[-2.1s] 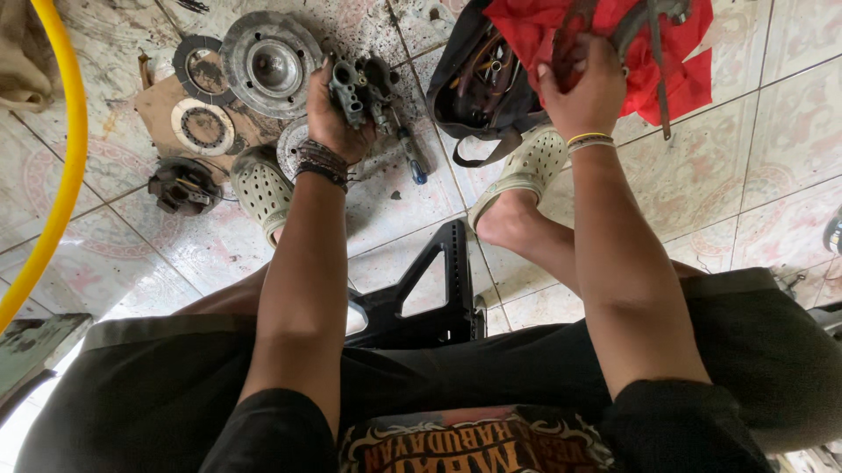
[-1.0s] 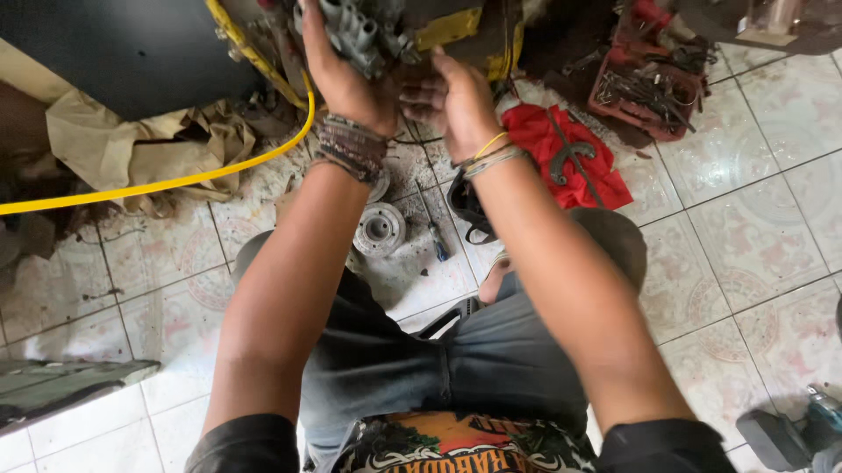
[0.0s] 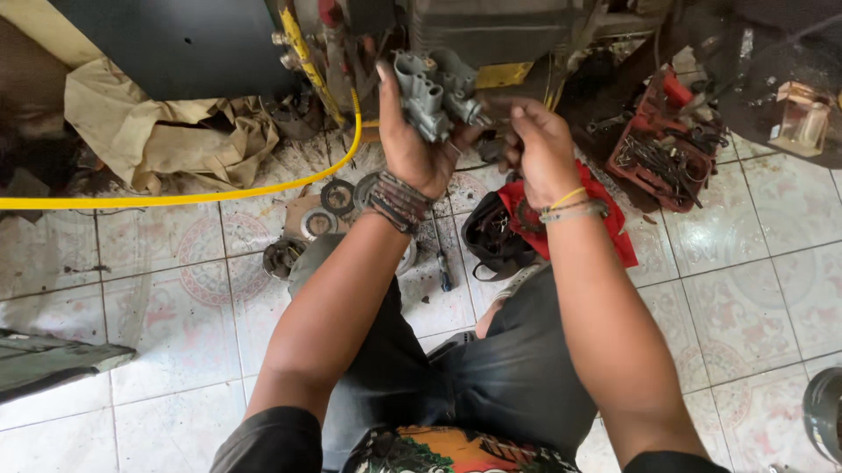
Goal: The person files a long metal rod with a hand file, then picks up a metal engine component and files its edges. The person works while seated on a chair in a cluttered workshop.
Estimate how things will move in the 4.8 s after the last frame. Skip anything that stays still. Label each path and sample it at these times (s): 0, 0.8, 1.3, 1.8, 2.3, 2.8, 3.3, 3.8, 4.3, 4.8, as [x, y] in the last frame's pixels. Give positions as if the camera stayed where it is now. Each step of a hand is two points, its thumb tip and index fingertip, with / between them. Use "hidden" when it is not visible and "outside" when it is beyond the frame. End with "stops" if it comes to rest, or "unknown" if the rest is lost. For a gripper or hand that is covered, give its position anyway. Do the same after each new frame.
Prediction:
grey metal carburetor body: [434, 92] [430, 105] [398, 90] [421, 105] [427, 109] [428, 109] [413, 102] stops
small metal choke plunger with brass tip: [489, 121] [476, 124] [486, 134] [495, 142] [518, 138] [502, 122] [489, 129] [476, 136] [473, 135] [478, 129]
left hand: [381, 75]/[444, 61] [371, 78]/[427, 66] [342, 86]/[383, 58] [365, 80]/[424, 79] [366, 79]/[450, 87] [371, 76]/[451, 88] [363, 86]/[435, 74] [362, 84]/[439, 79] [365, 84]/[440, 80] [362, 87]/[415, 71]
right hand: [513, 113]/[498, 107] [490, 127]/[478, 146] [500, 136]/[495, 145] [510, 147]/[496, 144] [534, 143]/[514, 124] [520, 128]/[504, 134] [510, 121]/[509, 157] [495, 127]/[509, 164] [493, 123]/[508, 164] [499, 119]/[507, 162]

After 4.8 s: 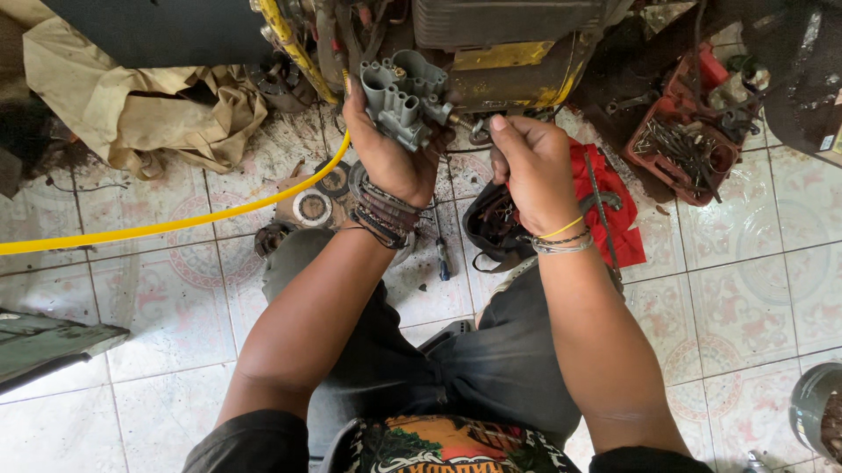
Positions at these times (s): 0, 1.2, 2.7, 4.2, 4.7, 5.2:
small metal choke plunger with brass tip: [475, 129] [465, 132] [468, 128] [461, 126] [453, 131] [466, 123]
left hand: [354, 81]/[411, 66] [355, 83]/[405, 63] [357, 81]/[405, 75] [361, 96]/[407, 87] [356, 99]/[400, 83] [369, 108]/[404, 96]
right hand: [497, 118]/[505, 164] [478, 126]/[485, 163] [466, 138]/[483, 129] [463, 137]/[477, 150] [458, 146]/[476, 152] [474, 134]/[477, 150]

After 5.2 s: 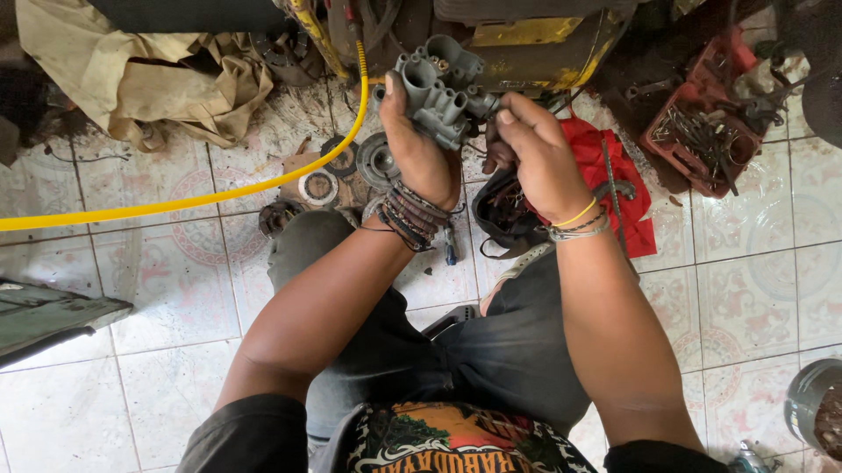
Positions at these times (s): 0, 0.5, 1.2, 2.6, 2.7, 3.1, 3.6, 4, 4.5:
small metal choke plunger with brass tip: [491, 104] [485, 109] [476, 114] [479, 104] stops
left hand: [388, 83]/[425, 72] [380, 81]/[418, 84] [370, 91]/[415, 59] [365, 64]/[432, 67] [367, 63]/[433, 65] [373, 65]/[436, 70] [379, 61]/[437, 70] [376, 60]/[424, 61] [381, 71]/[433, 62]
right hand: [498, 116]/[501, 133] [490, 116]/[485, 135] [480, 118]/[473, 133] [504, 103]/[504, 101] [500, 106]/[502, 100] [495, 122]/[486, 111] [489, 115]/[487, 114] [489, 115]/[491, 115] [481, 108]/[490, 112]

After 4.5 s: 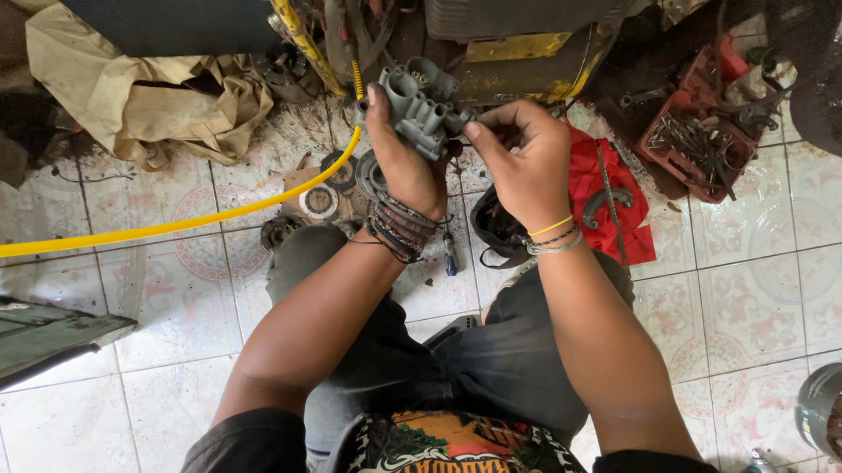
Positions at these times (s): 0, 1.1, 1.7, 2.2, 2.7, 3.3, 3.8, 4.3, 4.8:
grey metal carburetor body: [420, 105] [420, 102] [420, 102] [420, 103] [423, 103] [420, 99] [435, 92] [539, 96] [495, 134]
small metal choke plunger with brass tip: [467, 124] [473, 120] [472, 121] [471, 122] [472, 122] [474, 114] [497, 76] [594, 61] [515, 100]
left hand: [373, 92]/[423, 82] [370, 84]/[428, 88] [370, 87]/[420, 84] [371, 85]/[420, 82] [374, 84]/[420, 82] [369, 84]/[413, 76] [384, 98]/[424, 64] [502, 127]/[473, 45] [500, 107]/[477, 80]
right hand: [470, 125]/[480, 128] [482, 124]/[487, 121] [479, 119]/[483, 123] [479, 124]/[485, 129] [478, 123]/[487, 126] [481, 111]/[486, 109] [475, 115]/[472, 94] [603, 80]/[579, 62] [542, 92]/[516, 90]

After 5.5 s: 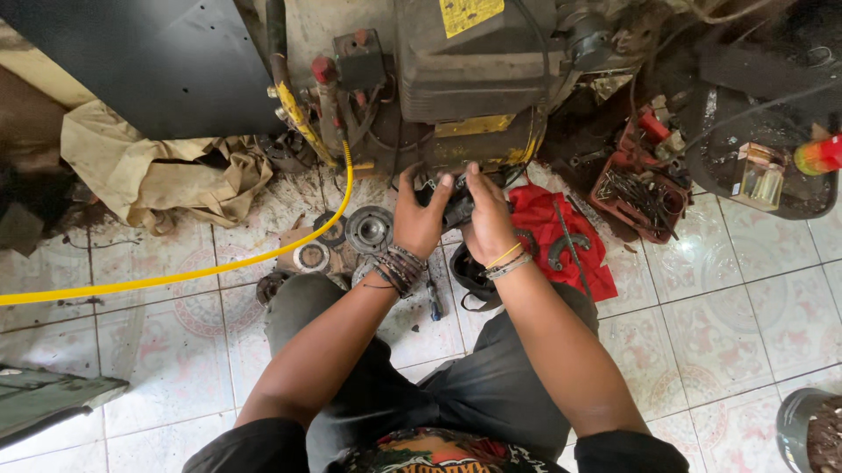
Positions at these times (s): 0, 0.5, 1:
left hand: [449, 170]/[420, 158] [452, 171]/[433, 167] [447, 172]/[440, 176]

